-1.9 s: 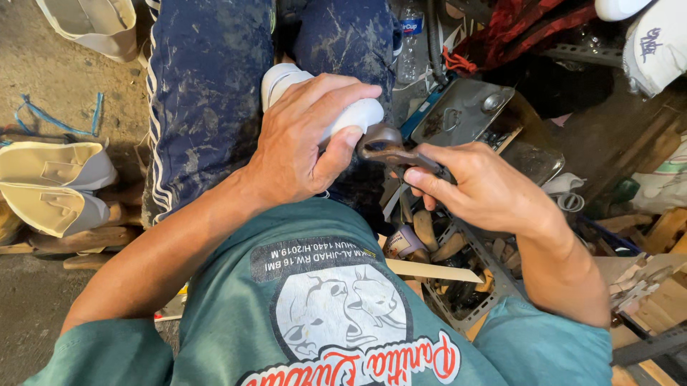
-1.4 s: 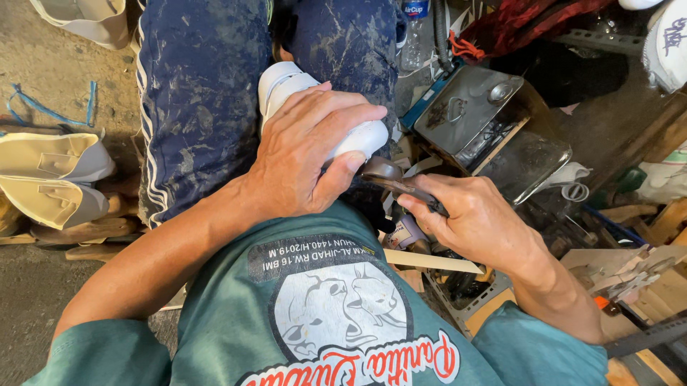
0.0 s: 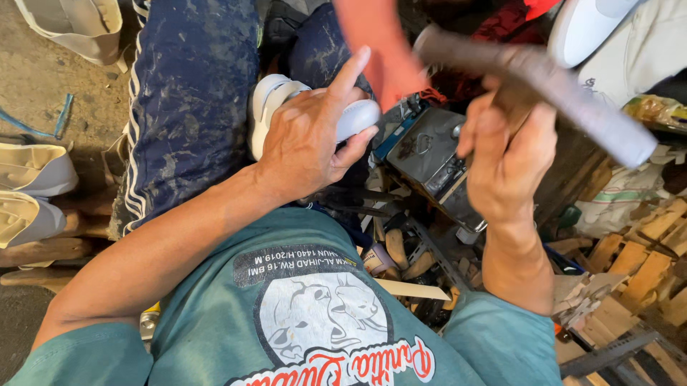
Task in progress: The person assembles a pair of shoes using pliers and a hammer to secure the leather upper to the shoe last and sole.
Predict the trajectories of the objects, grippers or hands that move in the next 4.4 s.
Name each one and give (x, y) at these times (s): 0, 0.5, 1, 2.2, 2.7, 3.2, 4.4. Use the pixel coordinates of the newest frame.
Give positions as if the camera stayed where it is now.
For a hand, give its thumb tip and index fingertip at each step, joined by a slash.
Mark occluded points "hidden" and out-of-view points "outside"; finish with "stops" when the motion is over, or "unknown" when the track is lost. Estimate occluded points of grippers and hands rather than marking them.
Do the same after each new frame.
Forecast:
white shoe on a last: (311, 116) (312, 116) (314, 112) (304, 65) (302, 63) (303, 57) (289, 124)
wooden-handled cobbler's hammer: (526, 91) (473, 141) (485, 129) (383, 104) (378, 100) (378, 113) (446, 137)
pinkish-red strip of material: (381, 48) (265, 29) stops
left hand: (373, 131)/(359, 65) (375, 135)/(357, 62) (373, 130)/(352, 54) (323, 64)/outside (324, 58)/outside (327, 59)/outside (346, 159)/(334, 76)
right hand: (504, 111)/(502, 83) (437, 159)/(438, 134) (446, 147)/(441, 135) (351, 126)/(371, 101) (351, 119)/(365, 100) (357, 126)/(375, 112) (431, 158)/(426, 135)

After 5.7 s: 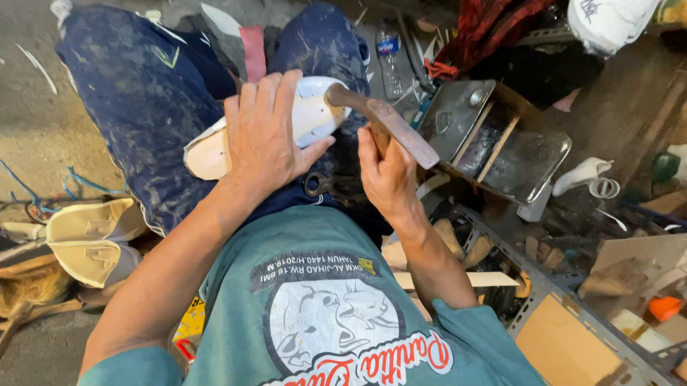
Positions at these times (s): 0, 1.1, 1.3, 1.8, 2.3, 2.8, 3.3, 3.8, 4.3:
white shoe on a last: (268, 127) (256, 121) (257, 123) (257, 120) (256, 119) (269, 116) (264, 121) (267, 117) (285, 111)
wooden-handled cobbler's hammer: (381, 120) (433, 133) (443, 132) (430, 102) (377, 124) (443, 88) (394, 125) (425, 108) (444, 107)
left hand: (332, 144)/(296, 74) (353, 119)/(318, 99) (345, 118)/(314, 104) (345, 117)/(314, 106) (344, 126)/(312, 111) (349, 115)/(327, 94) (351, 128)/(325, 99) (346, 123)/(326, 104) (362, 124)/(341, 100)
right hand: (368, 135)/(378, 126) (419, 156)/(414, 140) (414, 155)/(413, 132) (400, 129)/(401, 115) (366, 136)/(363, 125) (421, 108)/(423, 89) (374, 135)/(375, 124) (406, 128)/(411, 121) (424, 128)/(424, 118)

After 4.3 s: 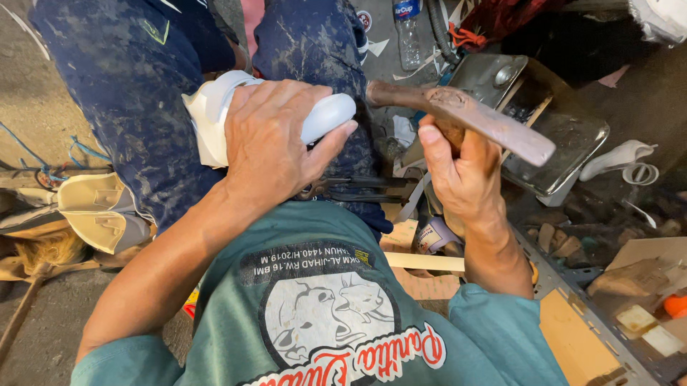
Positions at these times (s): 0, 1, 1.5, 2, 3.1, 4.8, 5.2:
white shoe on a last: (266, 118) (264, 112) (263, 110) (301, 90) (252, 129) (238, 155) (245, 144)
wooden-handled cobbler's hammer: (455, 116) (451, 124) (439, 110) (433, 115) (457, 160) hidden hidden
left hand: (355, 135)/(332, 105) (351, 134)/(334, 102) (347, 127)/(331, 101) (332, 105)/(319, 88) (356, 156)/(324, 119) (232, 211)/(191, 164) (270, 100)/(235, 53)
right hand: (429, 141)/(432, 124) (405, 148)/(401, 116) (417, 130)/(414, 141) (408, 133)/(414, 127) (426, 178)/(421, 173) unknown

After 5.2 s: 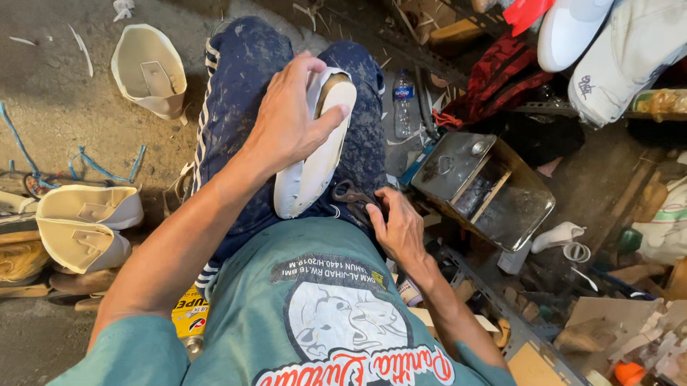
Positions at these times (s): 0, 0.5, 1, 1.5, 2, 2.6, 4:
white shoe on a last: (311, 145) (348, 127) (335, 156) (348, 166) (349, 158) (333, 90) (324, 80)
metal lasting pliers: (363, 202) (386, 204) (393, 232) (405, 245) (407, 238) (375, 188) (368, 144)
left hand: (342, 114)/(323, 78) (352, 170)/(350, 79) (351, 203)/(341, 130) (341, 213)/(379, 161) (359, 201)/(381, 141) (348, 128)/(336, 53) (344, 114)/(326, 48)
right hand: (371, 211)/(380, 201) (377, 226)/(368, 205) (394, 264)/(378, 232) (412, 278)/(394, 260) (413, 265)/(394, 252) (378, 213)/(360, 190) (363, 172)/(353, 154)

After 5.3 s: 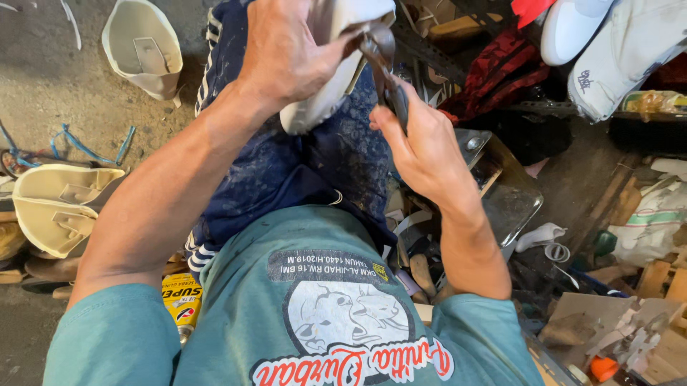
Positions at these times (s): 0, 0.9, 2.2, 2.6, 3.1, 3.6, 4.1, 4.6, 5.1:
white shoe on a last: (335, 59) (318, 204) (174, 146) (172, 132) (182, 133) (191, 145) (221, 161) (229, 164) (222, 155)
metal lasting pliers: (384, 73) (380, 66) (320, 159) stops
left hand: (355, 30)/(328, 17) (336, 135)/(325, 127) (198, 66)/(203, 57) (246, 73)/(227, 77) (271, 75)/(246, 78) (267, 77)/(241, 84) (269, 84)/(253, 74) (266, 94)/(249, 70) (259, 92)/(246, 52)
right hand: (383, 114)/(379, 99) (362, 122)/(365, 94) outside (289, 54)/(259, 37) (314, 52)/(268, 42) (326, 72)/(279, 55) (329, 94)/(284, 70) (323, 117)/(281, 79) (334, 121)/(323, 92)

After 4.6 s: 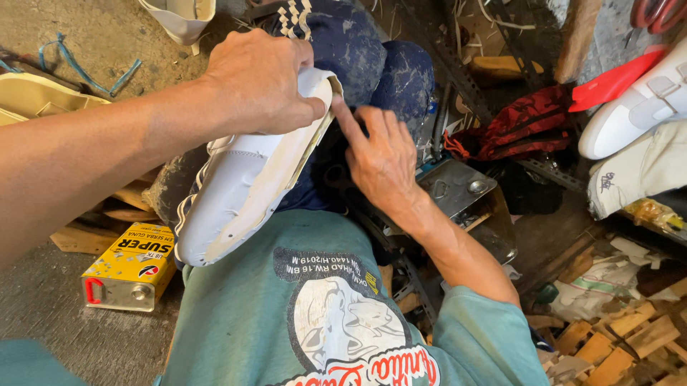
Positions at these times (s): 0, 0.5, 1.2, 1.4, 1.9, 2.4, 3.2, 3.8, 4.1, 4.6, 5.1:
white shoe on a last: (258, 169) (258, 166) outside outside (313, 263) (320, 188) (312, 174) (310, 233) (311, 233) (344, 171) (422, 176)
metal lasting pliers: (354, 198) (354, 198) (371, 200) (375, 201) (385, 202) (365, 262) (360, 232) (367, 263) (370, 261) (381, 240) (423, 249)
left hand: (319, 113)/(306, 77) (318, 118)/(315, 67) outside outside (330, 273)/(283, 259) (327, 225)/(232, 109) (312, 229)/(257, 83) (315, 264)/(287, 194) (313, 255)/(286, 209) (354, 214)/(351, 136) (411, 204)/(438, 154)
right hand: (365, 149)/(340, 105) (376, 158)/(377, 131) (381, 221)/(386, 212) (380, 224)/(382, 206) (369, 217)/(371, 199) (365, 304)/(343, 253) (347, 247)/(331, 229) (353, 271)/(352, 271) (359, 271)/(350, 260) (371, 254)/(373, 234) (410, 271)/(398, 246)

